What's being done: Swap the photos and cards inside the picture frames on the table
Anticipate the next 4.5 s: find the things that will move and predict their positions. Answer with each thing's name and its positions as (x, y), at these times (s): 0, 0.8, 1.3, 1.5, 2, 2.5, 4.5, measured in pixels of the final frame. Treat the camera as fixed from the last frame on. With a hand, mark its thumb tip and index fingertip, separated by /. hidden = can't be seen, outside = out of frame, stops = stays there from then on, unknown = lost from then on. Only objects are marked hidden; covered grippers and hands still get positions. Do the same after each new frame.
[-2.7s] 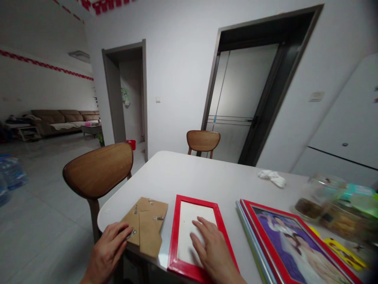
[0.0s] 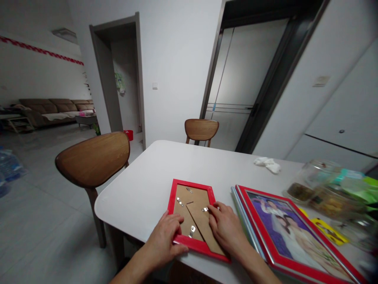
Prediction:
red picture frame (red-dress couple): (196, 217) (192, 214) (193, 217) (192, 217) (196, 215) (280, 218) (211, 172)
brown backing board with stand: (195, 216) (192, 214) (193, 216) (192, 216) (196, 215) (278, 212) hidden
red picture frame (purple wedding photo): (283, 229) (283, 229) (283, 229) (283, 229) (283, 229) (283, 229) (206, 188)
light blue picture frame: (248, 222) (248, 222) (248, 222) (248, 222) (248, 222) (248, 222) (206, 191)
green picture frame: (244, 226) (244, 226) (244, 226) (244, 226) (244, 226) (244, 226) (207, 194)
left hand: (186, 252)/(183, 238) (186, 248)/(183, 238) (186, 252)/(183, 238) (185, 254)/(182, 238) (189, 248)/(187, 235) (281, 275)/(247, 225) (192, 172)/(183, 165)
right hand: (211, 214)/(206, 208) (184, 204)/(180, 203) (186, 194)/(183, 193) (189, 186)/(190, 189) (211, 187)/(208, 186) (255, 224)/(240, 219) (234, 178)/(234, 171)

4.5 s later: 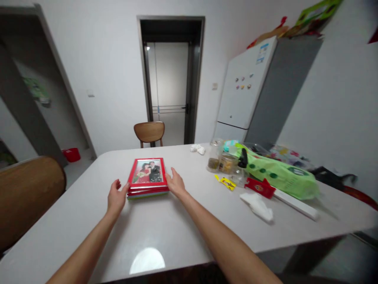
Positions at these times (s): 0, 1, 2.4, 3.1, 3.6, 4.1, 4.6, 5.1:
red picture frame (red-dress couple): (148, 174) (126, 199) (142, 261) (144, 254) (142, 255) (140, 251) (142, 250) (143, 248)
brown backing board with stand: hidden hidden (134, 264) (136, 257) (135, 258) (131, 255) (134, 254) (130, 251)
photo of couple with red dress: (148, 172) (128, 194) stops
red picture frame (purple wedding photo): (148, 191) (143, 180) stops
green picture frame: (148, 196) (123, 214) hidden hidden hidden hidden hidden hidden
left hand: (130, 181)/(122, 177) (95, 148)/(112, 176) unknown
right hand: (166, 173)/(167, 166) (138, 145)/(136, 174) (163, 225)/(159, 212) (167, 234)/(162, 220) (161, 228)/(158, 220) (127, 237)/(127, 240) (143, 214)/(143, 211) (149, 267)/(138, 258)

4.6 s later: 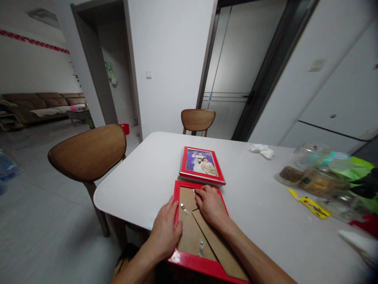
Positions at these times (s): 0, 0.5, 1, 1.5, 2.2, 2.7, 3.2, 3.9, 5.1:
red picture frame (red-dress couple): (201, 226) (202, 224) (201, 224) (205, 231) (207, 226) (220, 235) (214, 228) (215, 228) (218, 229)
brown backing board with stand: (200, 226) (200, 223) (202, 224) (204, 219) (149, 207) (145, 208) stops
photo of couple with red dress: (213, 172) (213, 172) (213, 172) (213, 172) (213, 172) (220, 224) (179, 213) (184, 219) (219, 226)
left hand: (178, 221)/(179, 200) (179, 220)/(179, 200) (179, 220)/(179, 200) (184, 210)/(185, 202) (137, 194)/(136, 191) (261, 282)/(241, 218) (157, 213)/(155, 197) (172, 249)/(185, 227) (200, 262)/(198, 229)
right hand: (197, 194)/(195, 192) (207, 243)/(195, 230) (204, 232)/(200, 214) (207, 223)/(200, 207) (231, 217)/(229, 201) (239, 209)/(241, 190) (239, 215)/(237, 202) (235, 218)/(234, 208) (227, 211)/(221, 197)

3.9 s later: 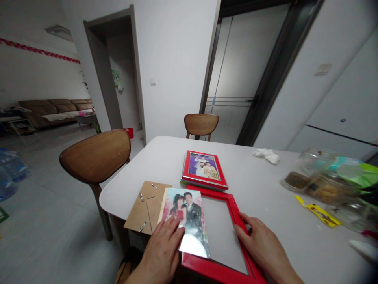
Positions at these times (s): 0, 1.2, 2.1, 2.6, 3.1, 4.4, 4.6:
red picture frame (red-dress couple): (217, 233) (220, 233) (216, 230) (216, 230) (216, 230) (211, 226) (211, 226)
brown backing board with stand: (148, 207) (148, 207) (144, 211) (151, 210) (222, 229) (212, 225) (212, 223)
photo of couple with red dress: (185, 221) (220, 229) (212, 226) (217, 229) hidden hidden hidden
left hand: (174, 251)/(187, 230) (202, 265)/(200, 232) (163, 250)/(168, 217) (146, 232)/(149, 212) (211, 267)/(209, 236) (204, 277)/(198, 244) (204, 276)/(198, 238)
right hand: (237, 223)/(237, 213) (229, 215)/(223, 201) (202, 216)/(201, 205) (167, 233)/(164, 211) (242, 263)/(233, 241) (224, 230)/(222, 218) (226, 227)/(224, 220)

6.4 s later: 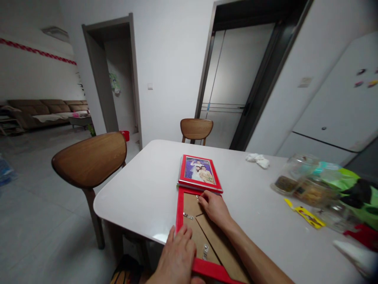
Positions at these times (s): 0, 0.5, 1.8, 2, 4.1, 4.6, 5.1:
red picture frame (red-dress couple): (204, 233) (213, 235) (190, 236) (191, 237) (274, 229) stops
brown backing board with stand: (204, 233) (213, 233) hidden hidden hidden hidden hidden
photo of couple with red dress: hidden hidden (190, 235) (192, 235) (274, 229) stops
red picture frame (purple wedding photo): (200, 172) (200, 172) (200, 172) (200, 172) (203, 171) (195, 218) (195, 230)
brown backing board with stand: hidden hidden hidden hidden hidden (201, 212) (196, 228)
left hand: outside/(200, 249) (217, 282)/(217, 273) (172, 267)/(159, 228) (177, 277)/(163, 229) (185, 193)/(184, 177) (199, 209)/(194, 188) (173, 224)/(171, 202)
right hand: (202, 196)/(202, 200) (242, 219)/(224, 218) (211, 240)/(210, 222) (213, 241)/(212, 223) unknown

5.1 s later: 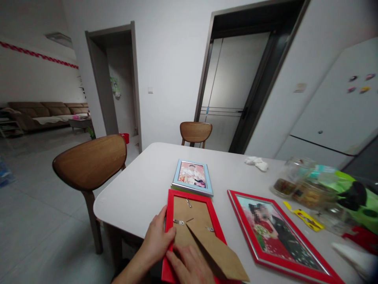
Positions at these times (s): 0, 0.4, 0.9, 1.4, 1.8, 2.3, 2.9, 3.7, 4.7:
red picture frame (purple wedding photo): (195, 233) (197, 233) (195, 238) (194, 238) (194, 236) (194, 239) (193, 236) (195, 244) (207, 237)
brown backing board with stand: (196, 231) (197, 231) (195, 237) (194, 237) (193, 234) (193, 237) (193, 233) (188, 223) (144, 220)
left hand: (172, 227)/(171, 205) (170, 227)/(171, 206) (171, 227)/(172, 206) (172, 228)/(173, 206) (170, 228)/(171, 207) (171, 229)/(172, 206) (171, 228)/(173, 207) (172, 213)/(173, 216) (222, 275)/(213, 223)
right hand: (171, 276)/(166, 251) (173, 276)/(168, 254) (218, 236)/(212, 232) (207, 223)/(203, 221) (179, 215)/(178, 220) (189, 207)/(186, 202) (195, 263)/(189, 258) (198, 233)/(193, 216) (225, 219)/(231, 204)

